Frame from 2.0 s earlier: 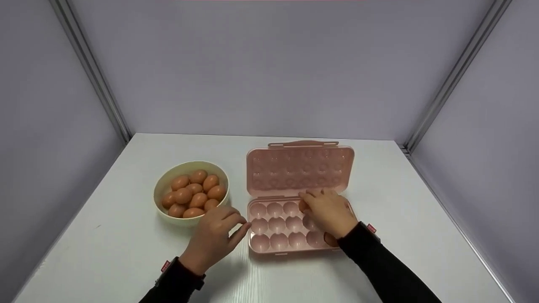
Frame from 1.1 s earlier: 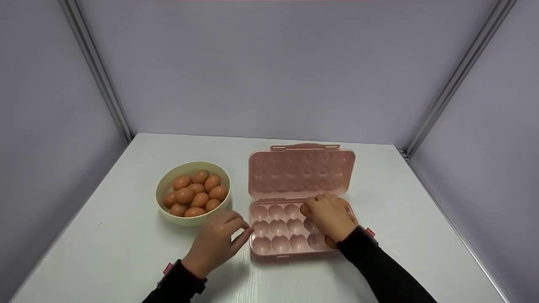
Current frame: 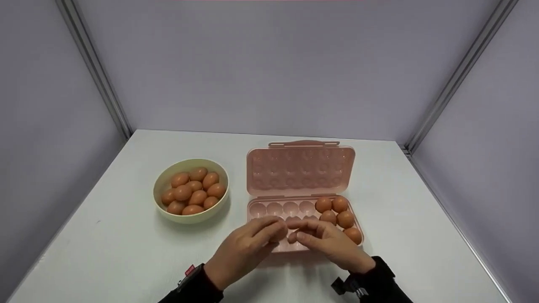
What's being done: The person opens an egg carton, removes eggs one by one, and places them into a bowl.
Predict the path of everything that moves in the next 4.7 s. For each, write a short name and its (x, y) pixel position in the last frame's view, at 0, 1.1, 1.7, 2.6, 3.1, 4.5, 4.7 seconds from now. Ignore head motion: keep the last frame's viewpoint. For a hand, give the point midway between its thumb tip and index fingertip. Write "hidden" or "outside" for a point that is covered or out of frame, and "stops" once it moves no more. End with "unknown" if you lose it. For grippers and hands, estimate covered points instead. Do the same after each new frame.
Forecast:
brown egg: (279, 231) (185, 191) (181, 192) stops
brown egg: hidden (331, 238) (332, 237) (323, 227) (302, 247) (203, 196) (205, 197)
left hand: (277, 231) (203, 195) (202, 194) (252, 224) (304, 255) (205, 195) (207, 195)
right hand: (292, 230) (317, 228) (332, 232) (321, 228) (301, 238) (298, 234) (298, 234)

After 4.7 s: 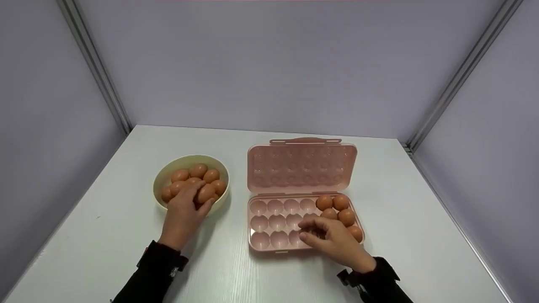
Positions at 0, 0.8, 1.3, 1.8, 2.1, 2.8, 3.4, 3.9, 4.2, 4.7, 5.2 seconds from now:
left hand: (207, 192) (213, 194) (216, 193) (216, 196) (226, 201) (265, 232) (276, 244) (288, 255) (304, 265) (315, 282) (317, 289)
right hand: (299, 232) (298, 234) (298, 234) (301, 229) (307, 223) (314, 216) (316, 215) (317, 214) (320, 201) (318, 199) (325, 206)

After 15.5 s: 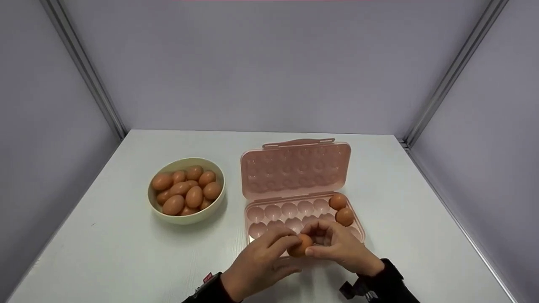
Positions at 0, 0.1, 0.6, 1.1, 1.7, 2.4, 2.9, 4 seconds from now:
brown egg: (299, 245) (299, 246) (297, 251) (297, 251) (297, 251) (240, 214) (180, 190) (181, 175)
left hand: (301, 255) (301, 254) (302, 255) (303, 255) (302, 254) (243, 216) (182, 188) (180, 172)
right hand: (302, 243) (301, 245) (300, 248) (299, 249) (299, 247) (337, 207) (343, 212) (341, 213)

